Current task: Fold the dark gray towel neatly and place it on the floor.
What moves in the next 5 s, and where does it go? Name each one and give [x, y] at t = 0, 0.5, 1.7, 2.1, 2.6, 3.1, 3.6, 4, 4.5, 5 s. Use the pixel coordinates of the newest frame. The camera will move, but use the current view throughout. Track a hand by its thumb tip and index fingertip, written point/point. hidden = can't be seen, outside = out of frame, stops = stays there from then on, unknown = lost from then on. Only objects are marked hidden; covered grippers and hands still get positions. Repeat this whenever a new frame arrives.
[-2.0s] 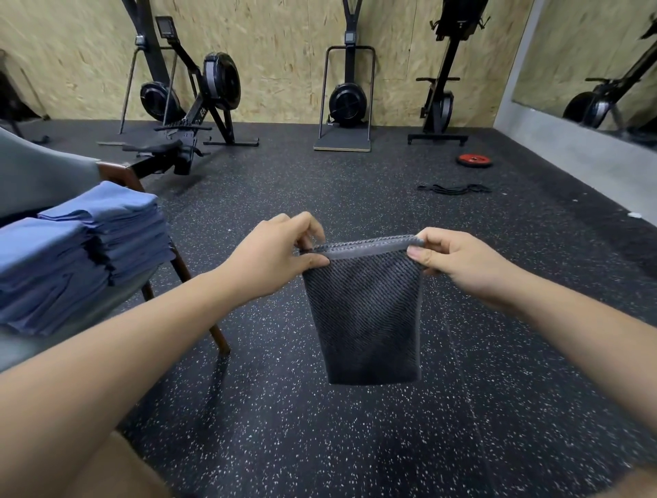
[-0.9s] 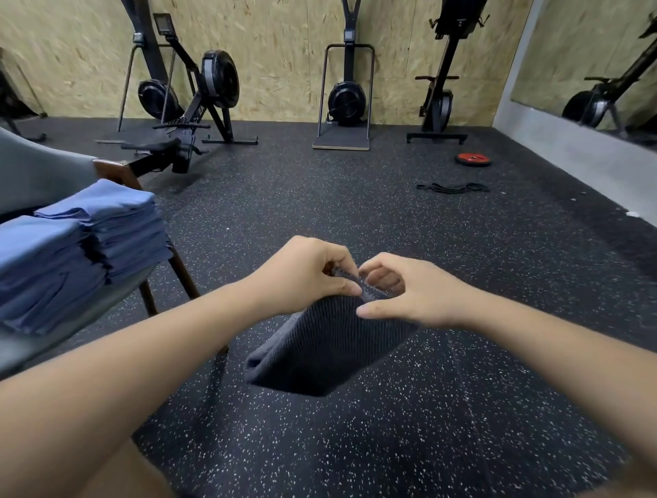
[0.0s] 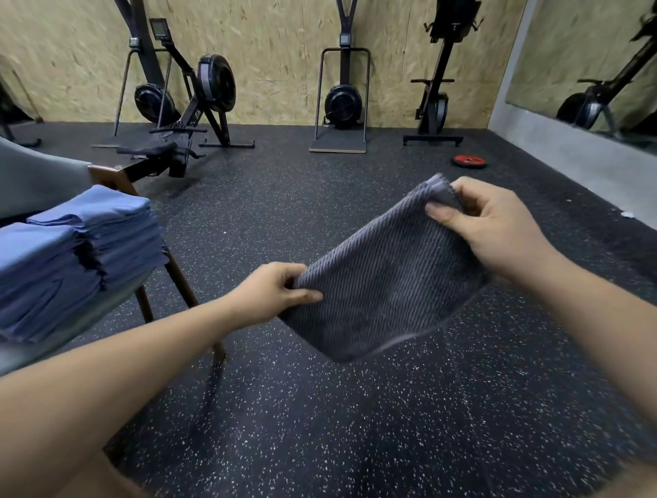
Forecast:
dark gray striped towel: [385, 277] [357, 253] [355, 304] [343, 308] [314, 286] [314, 276] [328, 310] [308, 306] [260, 313] [31, 376]
left hand: [319, 297]/[313, 294] [260, 200]/[259, 213] [330, 250]/[313, 254] [346, 239]/[341, 249] [312, 249]/[317, 234] [275, 235]/[286, 222] [314, 297]/[314, 259] [305, 257]/[296, 250] [254, 268]/[246, 258] outside
right hand: [429, 208]/[434, 213] [445, 201]/[448, 211] [373, 241]/[386, 255] [345, 258]/[361, 262] [357, 267]/[363, 238] [347, 286]/[338, 270] [340, 278]/[344, 280] [327, 286]/[338, 283] [286, 312]/[304, 300] outside/[16, 314]

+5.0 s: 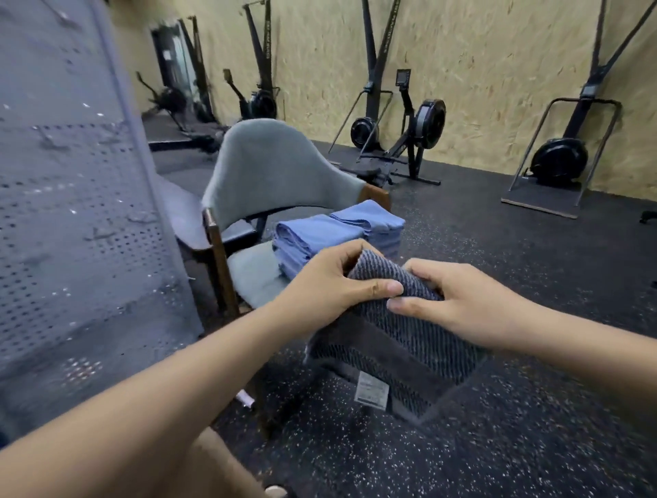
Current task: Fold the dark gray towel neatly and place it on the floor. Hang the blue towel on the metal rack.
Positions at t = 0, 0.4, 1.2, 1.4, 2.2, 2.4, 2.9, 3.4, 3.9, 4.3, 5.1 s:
dark gray striped towel: [393, 342] [282, 327] [205, 396] [196, 397] [198, 387] [197, 380] [200, 380] [178, 346] stops
blue towel: [316, 232] [316, 232] [316, 232] [316, 232] [316, 232] [316, 232] [316, 232] [316, 232] [316, 232] [307, 233] [318, 257]
left hand: [396, 285]/[383, 276] [270, 276]/[247, 267] [189, 346]/[175, 353] [185, 362]/[176, 365] [190, 352]/[191, 349] [182, 349]/[180, 346] [185, 357]/[178, 356] [182, 300]/[189, 303] [260, 228]/[262, 231] [288, 223]/[278, 227] [307, 258]/[306, 245]
right hand: [392, 300]/[403, 296] [276, 285]/[305, 286] [189, 368]/[207, 352] [191, 373]/[208, 361] [203, 364]/[209, 355] [206, 357]/[206, 346] [199, 367]/[207, 357] [197, 329]/[210, 327] [280, 254]/[288, 264] [313, 231]/[313, 239] [304, 234]/[313, 241]

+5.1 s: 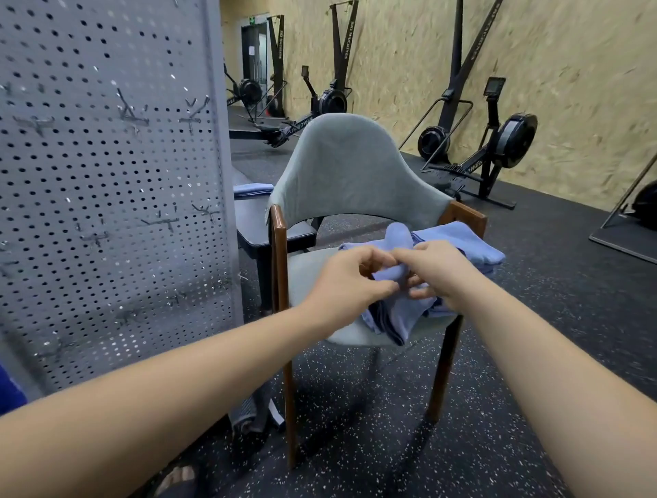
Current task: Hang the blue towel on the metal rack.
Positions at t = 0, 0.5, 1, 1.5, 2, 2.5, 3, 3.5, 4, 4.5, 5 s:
blue towel: [396, 285] [337, 366] [245, 433] [193, 422] [176, 404] [178, 404] [175, 389] stops
blue towel: hidden [386, 259] [386, 259] [386, 259] [386, 259] [386, 259] [386, 259] [386, 259] [386, 259] [382, 264] [409, 300]
left hand: [390, 289]/[390, 272] [315, 323]/[311, 314] [235, 391]/[226, 402] [186, 380]/[185, 377] [162, 365]/[166, 360] [174, 369]/[172, 367] [175, 367]/[169, 367] [272, 299]/[268, 302] [349, 242]/[335, 246] [369, 242]/[369, 237] [417, 303]/[417, 286]
right hand: [388, 257]/[397, 267] [325, 339]/[345, 338] [245, 392]/[254, 387] [201, 390]/[203, 391] [179, 373]/[187, 375] [184, 370]/[188, 374] [201, 371]/[205, 374] [277, 310]/[275, 312] [382, 282]/[376, 288] [406, 259]/[406, 278] [410, 272]/[426, 276]

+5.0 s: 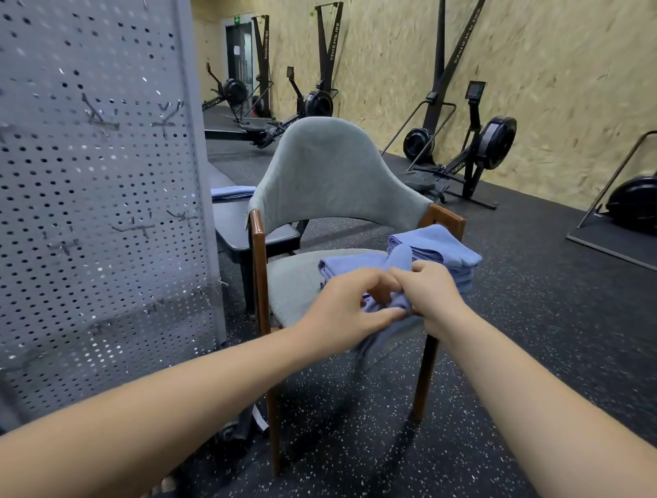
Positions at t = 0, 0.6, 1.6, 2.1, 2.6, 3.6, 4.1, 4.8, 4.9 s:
blue towel: [390, 303] [296, 353] outside [116, 469] [141, 447] [137, 445] [137, 444] [136, 451] [141, 462]
left hand: [393, 308]/[393, 292] [256, 310]/[256, 301] [116, 442]/[118, 443] [96, 405]/[96, 403] [102, 418]/[111, 403] [96, 416]/[107, 406] [100, 419]/[109, 407] [97, 405]/[96, 406] [103, 396]/[99, 399]
right hand: [387, 277]/[403, 281] [272, 332]/[294, 324] [116, 451]/[140, 451] [109, 413]/[117, 418] [126, 408]/[138, 410] [111, 421]/[122, 416] [118, 418]/[124, 414] [123, 427]/[134, 413] [126, 414]/[142, 399]

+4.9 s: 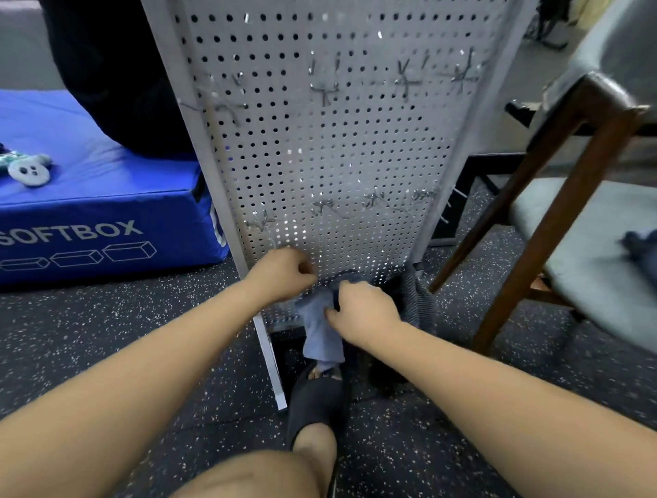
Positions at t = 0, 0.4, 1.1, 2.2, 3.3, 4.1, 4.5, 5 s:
blue towel: hidden outside outside outside [294, 367] [281, 348] [277, 349] [280, 358]
left hand: [312, 278]/[308, 279] [420, 259]/[417, 261] outside outside [304, 313]/[301, 321] [277, 295]/[266, 292] [270, 300]/[268, 300] [375, 254]/[372, 258]
right hand: [332, 304]/[344, 296] [467, 277]/[480, 278] outside outside [304, 334]/[331, 345] [283, 304]/[288, 312] [293, 329]/[299, 319] [444, 261]/[447, 260]

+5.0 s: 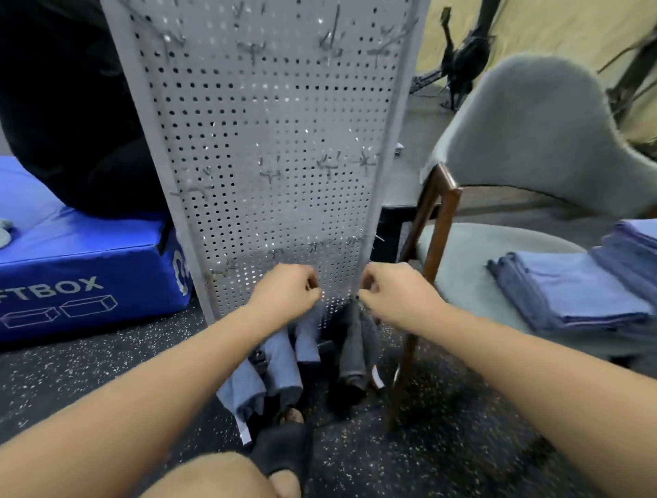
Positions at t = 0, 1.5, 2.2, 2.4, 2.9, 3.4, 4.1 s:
blue towel: [575, 285] [599, 289] [471, 352] [430, 337] [382, 305] [372, 279] [376, 279]
left hand: [315, 288]/[314, 291] [578, 280]/[584, 262] [449, 289]/[428, 293] [417, 285]/[398, 290] [378, 274]/[369, 279] [361, 242]/[371, 242] [360, 241]/[366, 238]
right hand: [361, 289]/[365, 287] [608, 234]/[587, 271] [463, 313]/[488, 317] [428, 303]/[441, 310] [389, 280]/[397, 285] [377, 252]/[381, 255] [375, 248]/[370, 245]

